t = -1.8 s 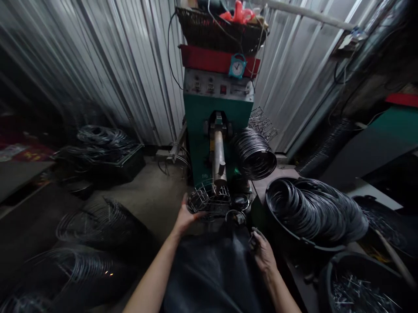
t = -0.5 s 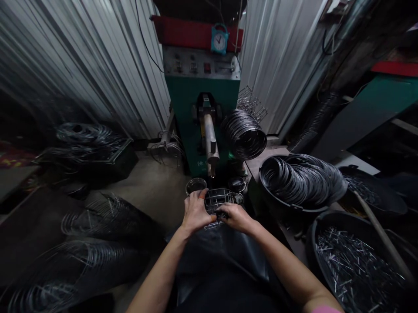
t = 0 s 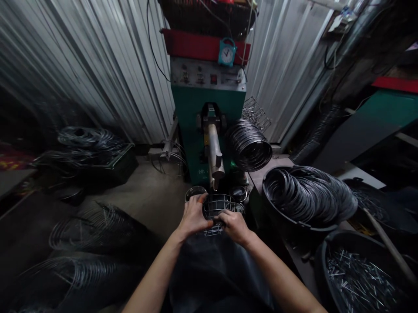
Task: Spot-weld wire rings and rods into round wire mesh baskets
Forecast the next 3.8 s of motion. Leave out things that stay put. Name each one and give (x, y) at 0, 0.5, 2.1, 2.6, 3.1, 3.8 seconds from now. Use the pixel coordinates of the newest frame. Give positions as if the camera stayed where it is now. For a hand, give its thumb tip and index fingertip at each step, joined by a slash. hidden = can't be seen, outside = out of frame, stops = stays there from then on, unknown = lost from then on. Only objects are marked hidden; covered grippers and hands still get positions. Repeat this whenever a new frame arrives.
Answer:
round wire mesh basket: (216, 213) (214, 206) (210, 196) (212, 195) (214, 195) (219, 201)
left hand: (209, 221)/(208, 194) (213, 207)/(208, 185) (188, 192)/(178, 183) (201, 174)/(199, 178) (196, 170)/(197, 170) (170, 241)/(175, 241)
right hand: (221, 223)/(213, 220) (220, 208)/(213, 206) (255, 220)/(254, 218) (226, 178)/(224, 179) (216, 170)/(216, 173) (223, 189)/(225, 193)

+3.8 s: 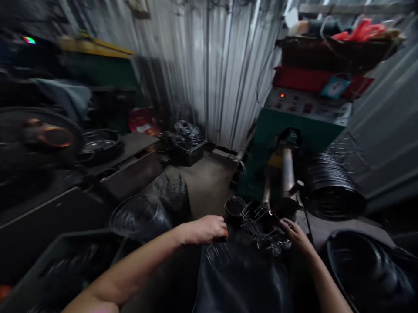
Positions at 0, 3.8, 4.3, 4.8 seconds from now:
round wire mesh basket: (264, 229) (244, 267) (244, 267) (243, 289)

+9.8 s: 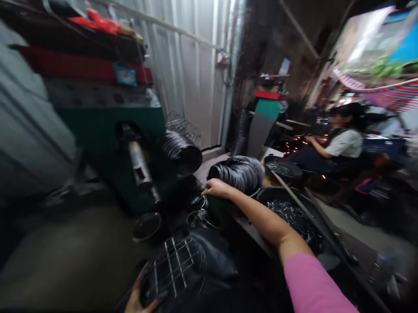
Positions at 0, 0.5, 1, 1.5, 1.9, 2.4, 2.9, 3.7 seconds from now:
round wire mesh basket: (175, 270) (174, 279) (173, 277) (173, 279) (175, 278) (174, 281) (175, 279) (175, 276)
plain wire ring: (198, 189) (157, 229) (173, 278) (174, 280) (175, 280) (174, 282) (176, 280) (176, 278)
left hand: (163, 283)/(150, 264) (150, 309)/(143, 271) (136, 293)/(140, 283) (141, 289)/(142, 280) (148, 286)/(144, 279) outside/(146, 294) outside/(143, 294) outside/(141, 293)
right hand: (201, 187)/(208, 188) (170, 220)/(171, 224) (187, 239)/(189, 238) (188, 241)/(185, 240) (190, 243)/(186, 242) (196, 259)/(190, 245) stops

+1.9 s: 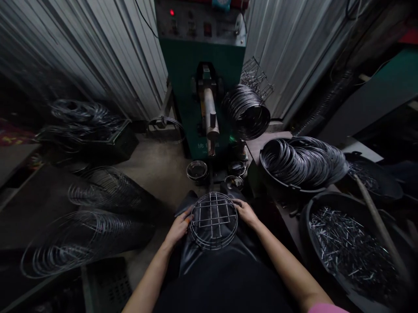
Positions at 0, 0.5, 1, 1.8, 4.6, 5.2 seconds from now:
left hand: (196, 214)/(194, 207) (194, 242)/(194, 217) (204, 244)/(192, 216) (206, 243)/(191, 214) unknown
right hand: (231, 203)/(228, 201) (234, 219)/(231, 205) (233, 220)/(232, 206) (233, 218)/(231, 206) (250, 191)/(246, 182) (240, 183)/(238, 173)

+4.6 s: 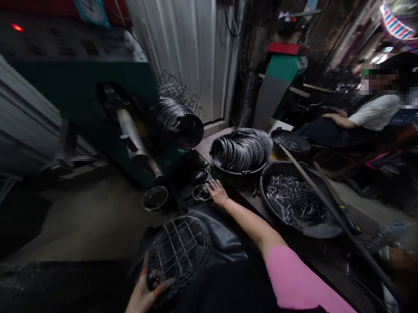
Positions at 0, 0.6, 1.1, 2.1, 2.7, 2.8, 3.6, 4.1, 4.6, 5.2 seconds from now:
round wire mesh basket: hidden (182, 248) (183, 249) (183, 224) (183, 224) (183, 224) (183, 235) (172, 242) (172, 242) (179, 241)
wire ring with crossbars: hidden hidden hidden hidden hidden hidden (31, 172) (137, 215) (160, 224) (178, 238)
right hand: (212, 192)/(206, 185) (201, 188)/(196, 180) (174, 196)/(168, 189) (191, 187)/(193, 191) (201, 197)/(200, 198) (201, 197)/(199, 197) (195, 200)/(195, 199) (178, 209)/(176, 203) (185, 210)/(183, 207) (197, 217)/(191, 211)

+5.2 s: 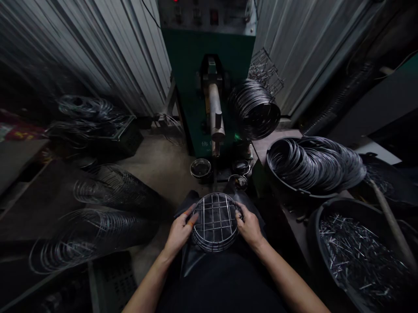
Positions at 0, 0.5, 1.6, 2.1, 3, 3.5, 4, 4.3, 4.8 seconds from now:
round wire mesh basket: (215, 223) (216, 222) (216, 223) (217, 222) (216, 187) (222, 182) (224, 179) (223, 179) (223, 173)
left hand: (197, 214)/(197, 205) (200, 222)/(197, 207) (200, 214)/(190, 194) (226, 195)/(219, 198) (209, 198)/(206, 175) (216, 193)/(217, 173) (218, 188)/(218, 170) (215, 188)/(215, 168) (212, 181)/(212, 163)
right hand: (237, 212)/(233, 202) (237, 213)/(234, 205) (248, 197)/(246, 192) (251, 194)/(252, 194) (239, 205)/(236, 198) (226, 188)/(221, 186) (226, 185)/(220, 183) (224, 190)/(219, 184) (221, 182)/(217, 180)

